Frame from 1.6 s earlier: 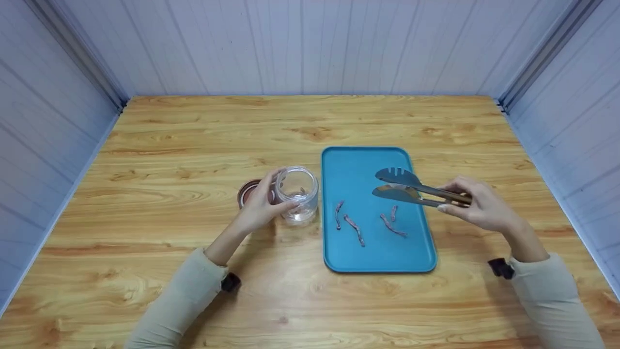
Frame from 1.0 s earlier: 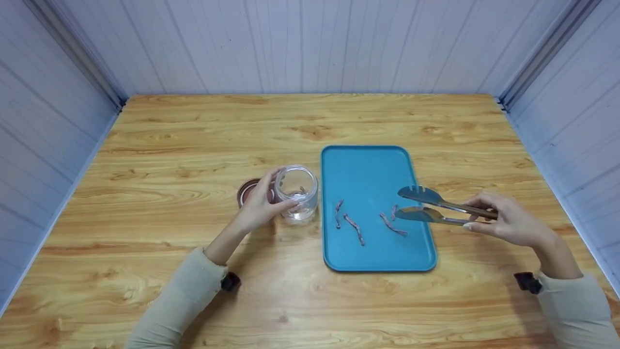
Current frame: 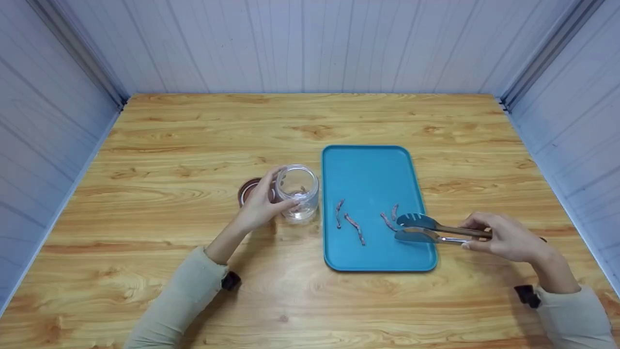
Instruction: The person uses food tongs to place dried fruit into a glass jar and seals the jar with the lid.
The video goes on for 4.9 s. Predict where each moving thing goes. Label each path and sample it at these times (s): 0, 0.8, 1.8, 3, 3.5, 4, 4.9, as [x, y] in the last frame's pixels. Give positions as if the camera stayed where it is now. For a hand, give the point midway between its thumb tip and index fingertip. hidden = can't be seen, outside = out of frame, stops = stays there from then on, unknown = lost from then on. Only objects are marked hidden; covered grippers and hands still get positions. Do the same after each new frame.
metal food tongs: [455, 235] [454, 234] [452, 228] [433, 196] [420, 184] [393, 179] [377, 177]
long reddish dried fruit strip: [390, 226] [390, 226] [388, 221] [363, 189] [349, 177] [325, 176] hidden
right hand: [458, 237] [457, 237] [454, 230] [433, 200] [423, 187] [398, 182] [382, 180]

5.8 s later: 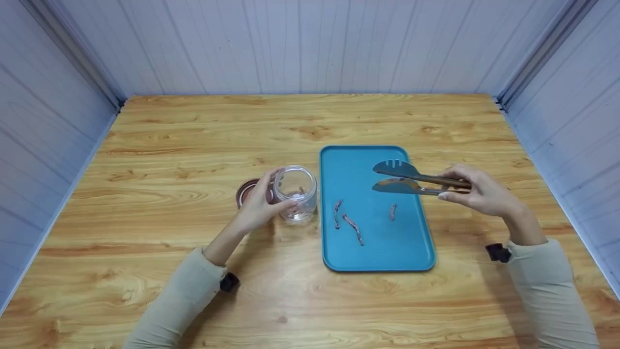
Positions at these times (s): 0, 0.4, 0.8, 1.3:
metal food tongs: [434, 185] [448, 195] [454, 202] [452, 200]
right hand: [436, 187] [449, 196] stops

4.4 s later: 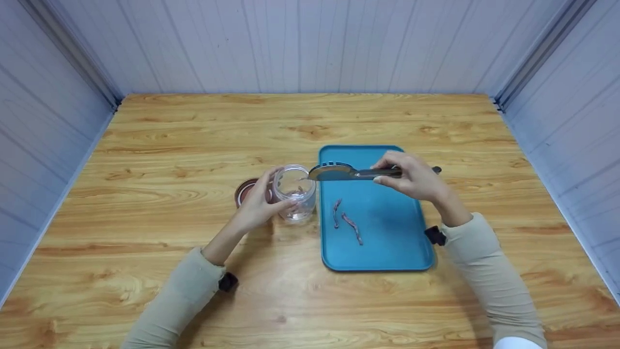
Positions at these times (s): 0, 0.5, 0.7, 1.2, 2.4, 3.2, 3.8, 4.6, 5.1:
metal food tongs: [370, 174] [370, 174] [376, 172] [402, 179] [399, 213] [397, 213] [397, 214] [404, 197] [399, 185]
long wavy dried fruit strip: [354, 228] [354, 228] [354, 228] [354, 228] [354, 228] [355, 228] [359, 228] [360, 207] [355, 196]
right hand: [371, 176] [369, 176] [378, 174] [402, 180] [399, 214] [395, 214] [396, 214] [403, 199] [399, 187]

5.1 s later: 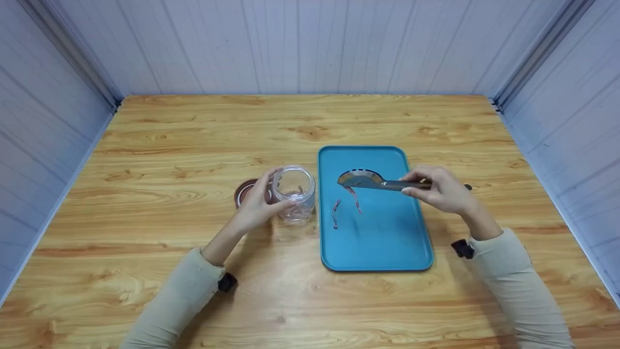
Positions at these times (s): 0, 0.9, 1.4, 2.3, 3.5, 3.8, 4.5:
metal food tongs: [398, 185] [368, 172] [360, 164] [380, 176] [391, 195] [388, 193] [394, 200]
long wavy dried fruit strip: [355, 196] [314, 178] [305, 166] hidden hidden hidden hidden
right hand: [398, 187] [370, 174] [361, 167] [381, 178] [388, 193] [386, 192] [392, 199]

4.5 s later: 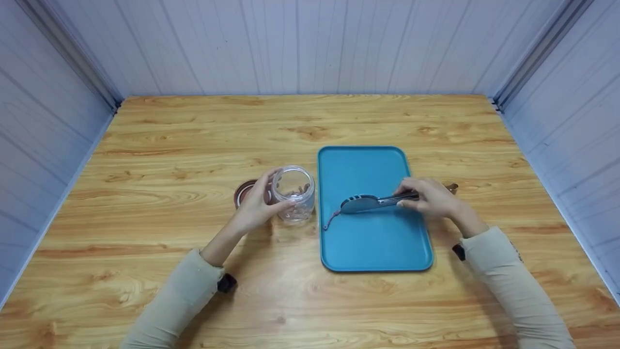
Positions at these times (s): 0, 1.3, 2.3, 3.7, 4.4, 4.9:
metal food tongs: [393, 200] [413, 187] [401, 163] [384, 169] [414, 169] [436, 173]
curved dark dried fruit strip: [331, 218] [342, 196] [324, 167] hidden hidden hidden
right hand: [392, 199] [413, 189] [402, 165] [382, 170] [409, 167] [430, 168]

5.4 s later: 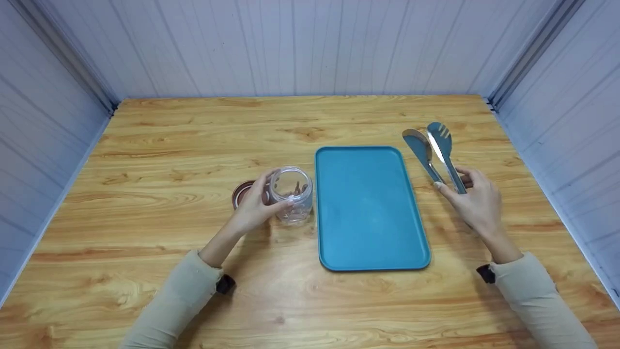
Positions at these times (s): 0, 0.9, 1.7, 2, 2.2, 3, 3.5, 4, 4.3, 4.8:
metal food tongs: [449, 183] [463, 197] [461, 207] stops
right hand: [443, 175] [456, 192] [454, 200] [452, 202] [451, 203] [454, 202] [458, 181] [433, 179] [412, 184] [375, 192]

